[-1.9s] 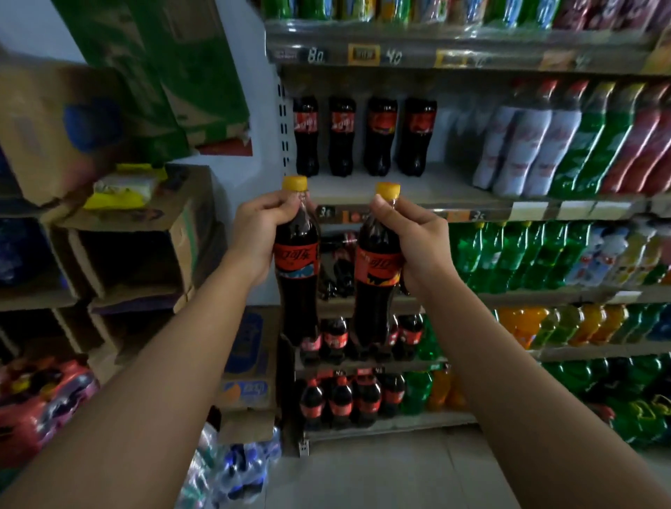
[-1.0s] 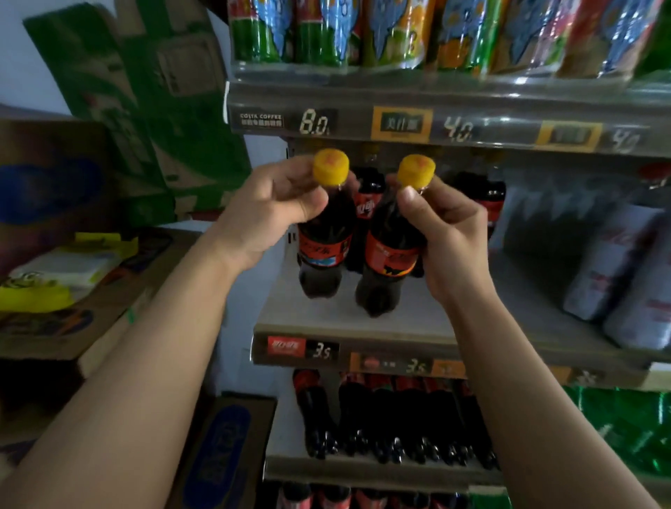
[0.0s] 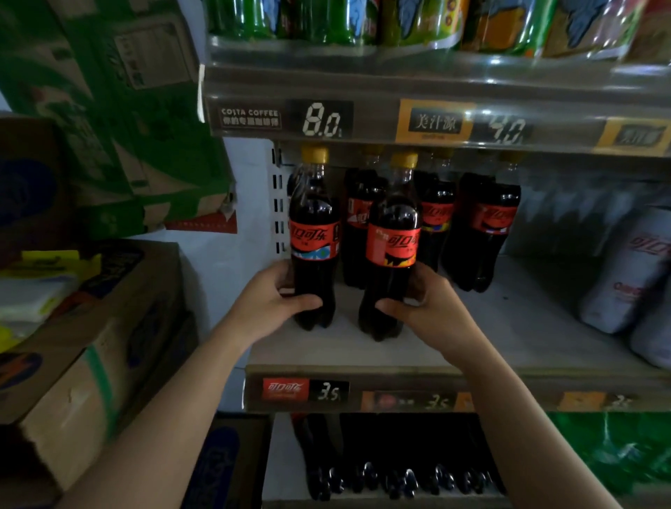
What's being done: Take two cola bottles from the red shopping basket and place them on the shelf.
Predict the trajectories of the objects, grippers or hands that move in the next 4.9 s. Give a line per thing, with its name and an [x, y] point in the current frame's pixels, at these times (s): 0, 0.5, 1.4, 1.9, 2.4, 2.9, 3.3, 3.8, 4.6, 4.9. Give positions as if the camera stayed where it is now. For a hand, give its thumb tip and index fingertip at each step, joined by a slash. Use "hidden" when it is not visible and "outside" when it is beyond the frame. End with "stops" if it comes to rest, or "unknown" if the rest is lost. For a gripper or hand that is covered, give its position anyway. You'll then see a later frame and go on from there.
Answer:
cola bottle with yellow cap and red-yellow label: [391, 251] [377, 239] [375, 238] [373, 239] [373, 238] [378, 243] stops
left hand: [320, 303]/[314, 266] [320, 287]/[301, 257] [321, 290]/[300, 259] [320, 290]/[300, 260] [321, 291]/[297, 258] [291, 270]/[279, 263] [276, 373]/[288, 377] unknown
right hand: [377, 305]/[388, 268] [358, 282]/[379, 250] [354, 281]/[387, 243] [355, 280]/[386, 244] [354, 284]/[382, 250] [386, 259]/[402, 250] [424, 366]/[410, 356] unknown

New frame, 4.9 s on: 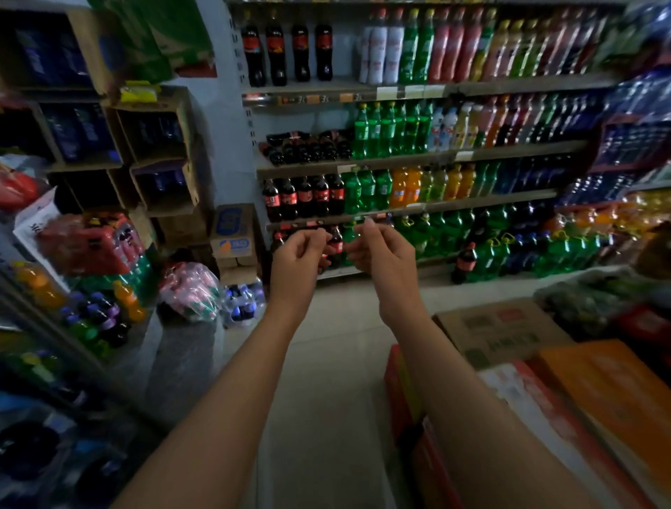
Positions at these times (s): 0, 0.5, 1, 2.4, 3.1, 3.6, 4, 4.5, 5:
left hand: [320, 230]/[332, 239] [620, 383]/[635, 397] unknown
right hand: [370, 223]/[353, 232] outside unknown

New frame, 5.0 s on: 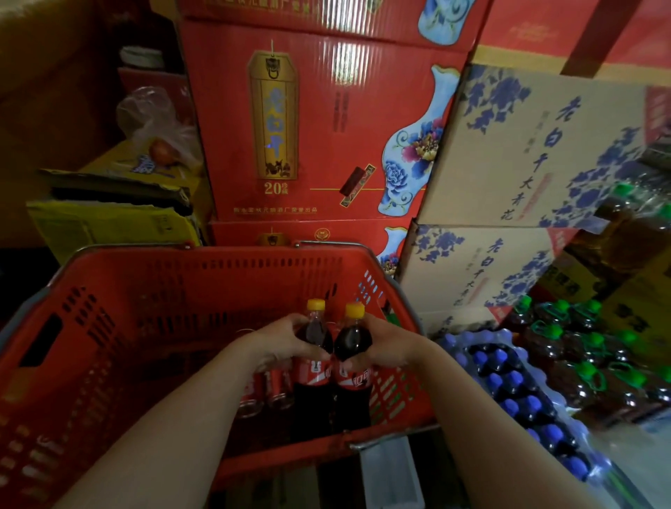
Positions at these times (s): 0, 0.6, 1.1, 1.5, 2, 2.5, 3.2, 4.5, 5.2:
cola bottle with yellow cap and red-white label: [313, 376] [271, 286] [128, 271] hidden hidden hidden hidden hidden hidden
cola bottle with yellow cap and red-white label: [353, 376] [334, 285] [268, 239] hidden hidden hidden hidden hidden hidden
left hand: [335, 361]/[319, 322] [281, 255]/[268, 237] [94, 197]/[89, 192] unknown
right hand: [338, 372]/[335, 321] [327, 264]/[333, 247] [237, 194]/[224, 188] unknown

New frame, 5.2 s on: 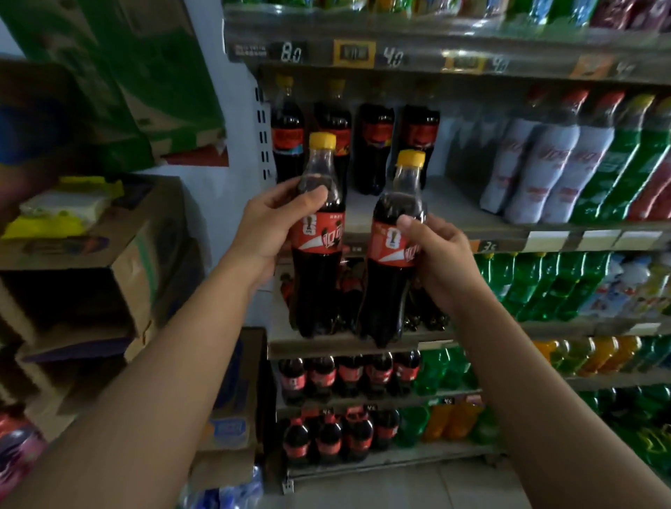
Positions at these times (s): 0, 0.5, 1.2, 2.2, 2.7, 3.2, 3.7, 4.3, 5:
cola bottle with yellow cap and red-white label: [317, 239] [387, 142] [403, 149] [391, 153] stops
cola bottle with yellow cap and red-white label: [393, 252] [443, 149] [446, 156] [433, 157] stops
left hand: [330, 194]/[322, 182] [391, 122]/[385, 93] [406, 138]/[405, 112] [399, 188]/[381, 164] [392, 183]/[377, 163] [391, 181]/[377, 162] [391, 181]/[375, 164] [392, 180]/[374, 161] [376, 167]/[373, 164]
right hand: [401, 228]/[393, 225] [462, 126]/[447, 117] [452, 145]/[446, 126] [418, 195]/[430, 174] [414, 186]/[433, 168] [415, 182]/[436, 165] [415, 183]/[436, 165] [417, 184]/[436, 163] [445, 164]/[460, 158]

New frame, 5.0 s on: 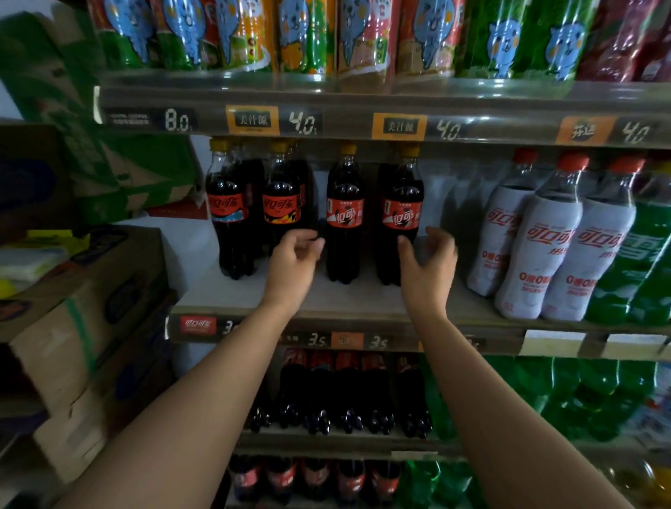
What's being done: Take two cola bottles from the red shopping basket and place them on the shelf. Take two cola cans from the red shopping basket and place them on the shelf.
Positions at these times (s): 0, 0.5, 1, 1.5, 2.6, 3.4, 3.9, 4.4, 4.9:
left hand: [318, 240]/[317, 235] [231, 339]/[237, 347] unknown
right hand: [403, 239]/[426, 231] [342, 338]/[341, 342] unknown

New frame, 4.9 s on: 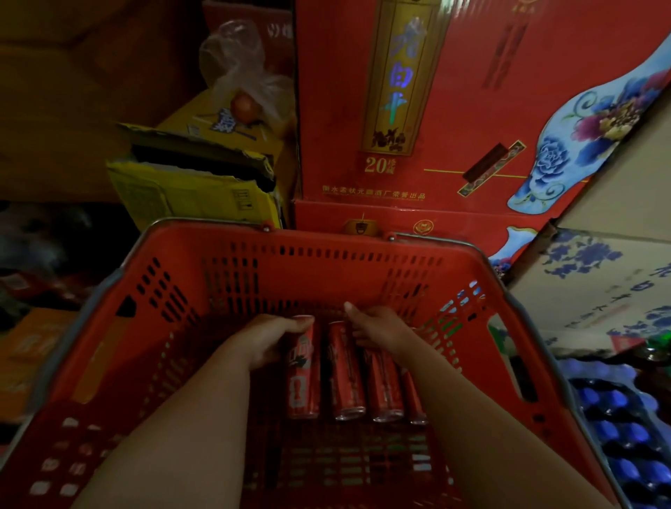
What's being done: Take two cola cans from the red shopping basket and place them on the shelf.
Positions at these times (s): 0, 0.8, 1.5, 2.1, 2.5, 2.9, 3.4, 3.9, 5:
slim red cola can: [302, 367] [259, 366] [263, 330] hidden hidden hidden hidden hidden hidden
slim red cola can: [345, 370] [338, 369] [332, 311] hidden hidden hidden hidden hidden hidden
left hand: [318, 324]/[308, 329] [270, 325]/[268, 327] [275, 273]/[276, 266] unknown
right hand: [345, 304]/[347, 314] [306, 350]/[317, 332] [322, 281]/[320, 267] unknown

